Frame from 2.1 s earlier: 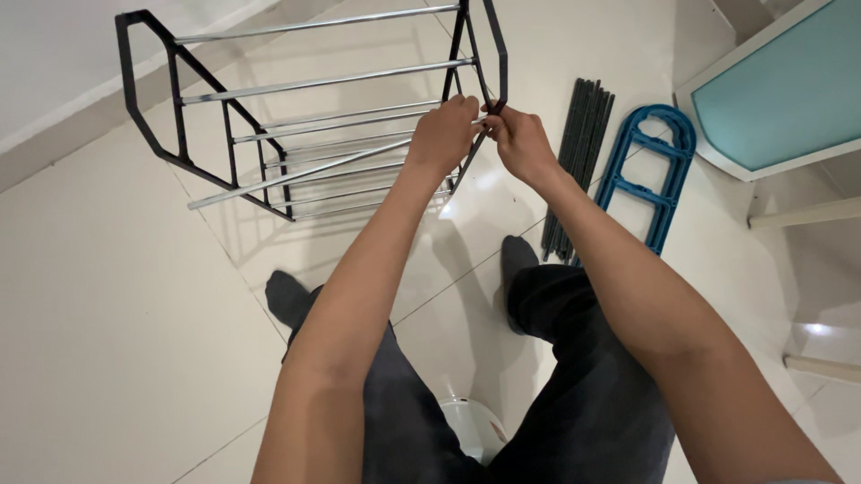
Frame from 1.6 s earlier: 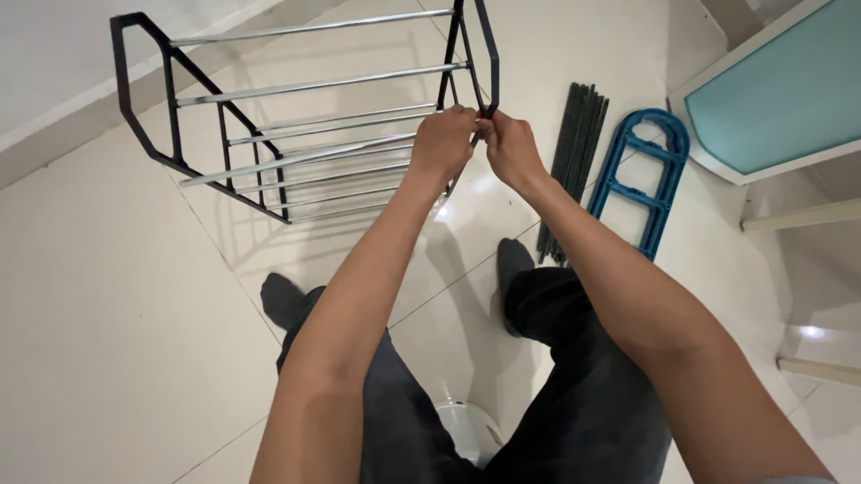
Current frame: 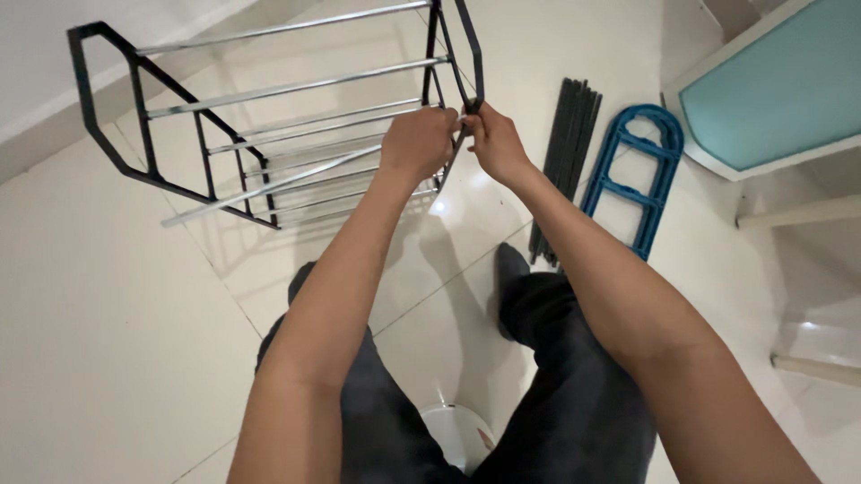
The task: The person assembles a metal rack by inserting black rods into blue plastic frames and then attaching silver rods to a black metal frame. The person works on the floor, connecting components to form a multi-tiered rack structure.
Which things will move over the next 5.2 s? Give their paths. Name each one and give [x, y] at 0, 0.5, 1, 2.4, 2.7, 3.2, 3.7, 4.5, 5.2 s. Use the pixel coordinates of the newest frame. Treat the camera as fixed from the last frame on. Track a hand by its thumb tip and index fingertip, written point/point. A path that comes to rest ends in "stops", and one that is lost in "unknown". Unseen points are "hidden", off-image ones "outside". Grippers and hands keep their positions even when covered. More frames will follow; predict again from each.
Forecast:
black-framed rack with silver rods: [293, 117] [298, 110] [290, 112] [281, 118] [301, 124] [328, 115] [442, 185] stops
silver metal rod: [312, 172] [319, 157] [319, 170] [313, 167] [311, 197] [378, 118] [410, 100] [348, 95] [205, 248]
left hand: [452, 127]/[447, 132] [448, 120]/[443, 110] [444, 121]/[440, 124] [435, 118]/[428, 125] [407, 122]/[409, 121] [353, 29]/[369, 16] [339, 6]/[357, 9] [353, 109]/[341, 85] [245, 236]/[239, 208]
right hand: [474, 115]/[465, 115] [476, 101]/[467, 108] [471, 100]/[463, 107] [461, 108]/[464, 85] [481, 92]/[482, 80] [492, 110]/[500, 137] [459, 183]/[450, 179] [380, 185]/[369, 174] [255, 271]/[249, 272]

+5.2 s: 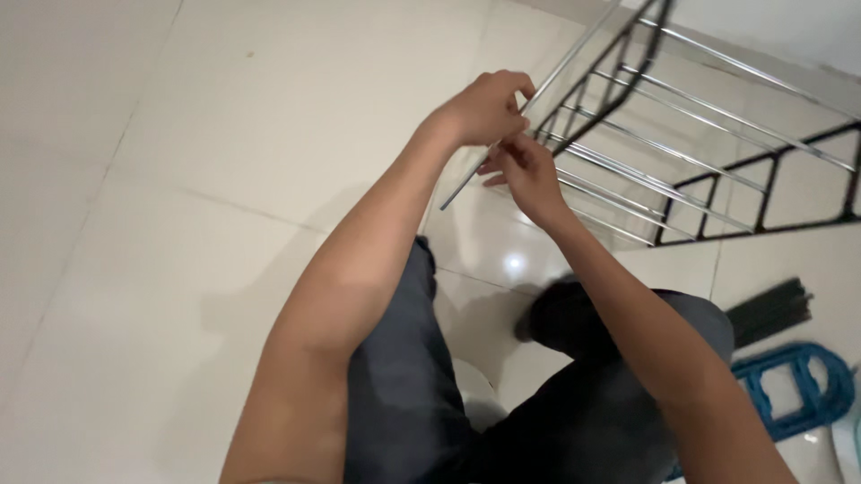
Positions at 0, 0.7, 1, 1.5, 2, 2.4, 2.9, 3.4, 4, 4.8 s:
black-framed rack with silver rods: [700, 141] [700, 141] [700, 141] [700, 141] [700, 141] [700, 141] [700, 141] [700, 141] [700, 141] [687, 102]
silver metal rod: [531, 101] [376, 110] [348, 91] [323, 80] stops
left hand: [519, 121]/[529, 99] [368, 232]/[364, 220] [347, 213]/[346, 211] [321, 182]/[321, 180] [306, 184]/[294, 170] [331, 98]/[317, 59] [470, 235]/[473, 232] [487, 251]/[491, 249] [579, 161]/[591, 149] [556, 162]/[584, 157]
right hand: [497, 152]/[489, 150] [387, 192]/[388, 195] [360, 173]/[362, 177] [335, 146]/[339, 153] [367, 154]/[370, 157] [444, 132]/[447, 132] [523, 112]/[526, 108] [549, 147]/[551, 148] [649, 158]/[655, 158] [625, 206]/[631, 203]

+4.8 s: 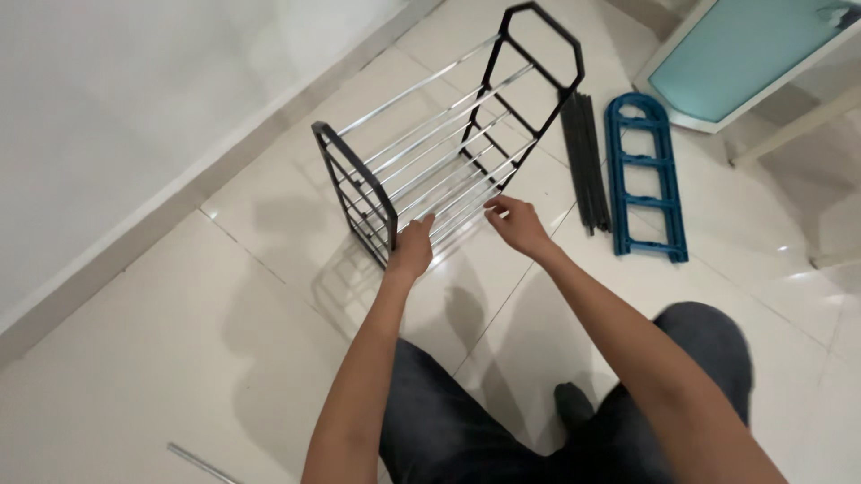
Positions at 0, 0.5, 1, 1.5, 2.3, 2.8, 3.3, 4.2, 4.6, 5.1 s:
black-framed rack with silver rods: [437, 145] [447, 172] [481, 157] [481, 157] [532, 183] [540, 183] [552, 184] [437, 196] [443, 198] [464, 213]
silver metal rod: [447, 124] [447, 124] [447, 124] [447, 124] [513, 135] [520, 136] [525, 136] [413, 147] [420, 153] [427, 149]
left hand: [423, 242]/[431, 218] [420, 252]/[433, 237] [394, 248]/[373, 241] [390, 195]/[351, 182] [403, 193]/[385, 157] [401, 190]/[397, 162] [396, 191]/[391, 161] [299, 219]/[294, 205] [304, 220]/[288, 204] [370, 178]/[357, 164]
right hand: [490, 213]/[490, 206] [492, 199]/[490, 190] [460, 209]/[454, 197] [446, 192]/[443, 176] [397, 172]/[392, 160] [400, 168]/[393, 163] [395, 177]/[397, 163] [461, 125]/[472, 130] [500, 94]/[496, 99] [508, 90]/[499, 100]

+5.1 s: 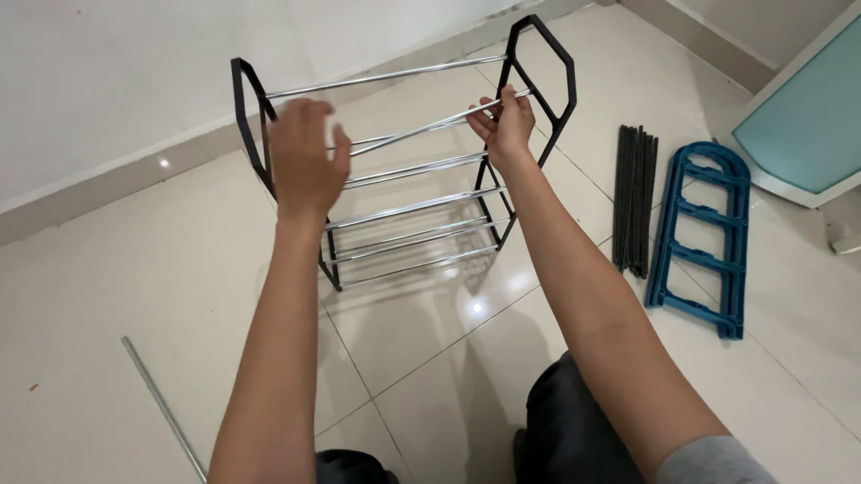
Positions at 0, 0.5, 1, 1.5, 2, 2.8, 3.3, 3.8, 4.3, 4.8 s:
black-framed rack with silver rods: [400, 159] [400, 159] [400, 159] [375, 176] [372, 185] [374, 183] [401, 158] [368, 228] stops
silver metal rod: [417, 130] [395, 145] [388, 156] [372, 165] [368, 184] [363, 169] [388, 157] [350, 95] [321, 162] [290, 228]
left hand: [338, 135]/[324, 116] [409, 167]/[400, 140] [447, 144]/[433, 130] [441, 145]/[433, 151] [437, 152]/[429, 168] [406, 159]/[412, 158] [417, 162]/[416, 156] [367, 92]/[361, 101] [290, 115]/[290, 136] [293, 206]/[284, 219]
right hand: [510, 87]/[501, 96] [491, 97]/[483, 101] [521, 178]/[516, 190] [517, 109]/[502, 121] [503, 116]/[491, 130] [524, 112]/[512, 122] [542, 99]/[528, 108] [521, 187]/[512, 184] [507, 239]/[498, 228] [493, 217]/[502, 226]

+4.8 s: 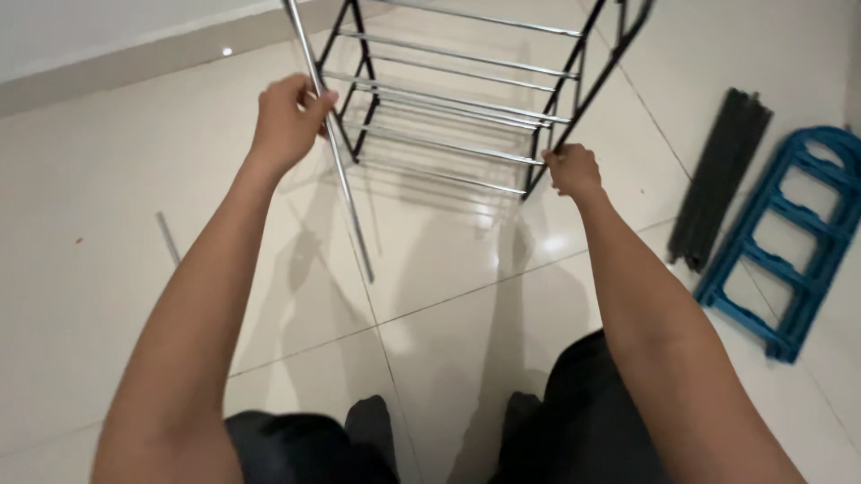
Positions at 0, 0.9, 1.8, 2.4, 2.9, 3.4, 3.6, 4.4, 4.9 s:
silver metal rod: [172, 249] [172, 249] [172, 249] [184, 267] [172, 265] [167, 278] [170, 286] [182, 277] [166, 288]
silver metal rod: [328, 121] [211, 206] [139, 292] [132, 266] [145, 256] [158, 262] [141, 278] [174, 278] [167, 287]
left hand: [336, 94]/[324, 108] [265, 179]/[262, 197] [201, 381]/[180, 385] [231, 357]/[222, 354] [224, 356]/[215, 354] [233, 355]/[225, 355] [244, 357]/[235, 358] [267, 322]/[251, 320] [239, 306]/[214, 309]
right hand: [546, 157]/[553, 170] [338, 304]/[339, 301] [294, 330]/[298, 325] [297, 312]/[303, 308] [298, 304]/[305, 301] [284, 311]/[294, 312] [269, 328]/[279, 327] [279, 344]/[285, 335] [327, 281]/[333, 273]

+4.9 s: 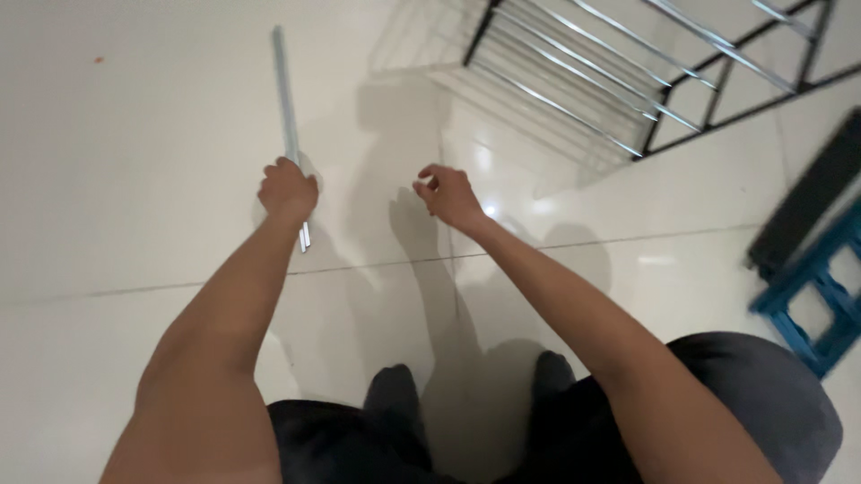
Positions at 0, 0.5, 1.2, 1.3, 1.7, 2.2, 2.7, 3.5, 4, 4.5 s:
black-framed rack with silver rods: [646, 60] [646, 60] [607, 31] [589, 26] [556, 26] [554, 27] [545, 40] [536, 39] [526, 45] [596, 68]
silver metal rod: [288, 138] [364, 147] stops
silver metal rod: [295, 138] [371, 148] stops
left hand: [313, 181]/[287, 175] [361, 156]/[338, 144] [399, 161]/[385, 148] [423, 159]/[411, 145] [555, 57]/outside [562, 61]/[570, 7] [483, 22]/outside [626, 98]/[641, 51] [639, 98]/[639, 66] [604, 44]/[590, 20]
right hand: [418, 186]/[422, 180] [686, 26]/[698, 15] [781, 60]/[781, 57] [748, 69]/[746, 69] [561, 92]/[564, 83] [718, 27]/outside [681, 28]/[652, 41] outside outside [670, 7]/outside

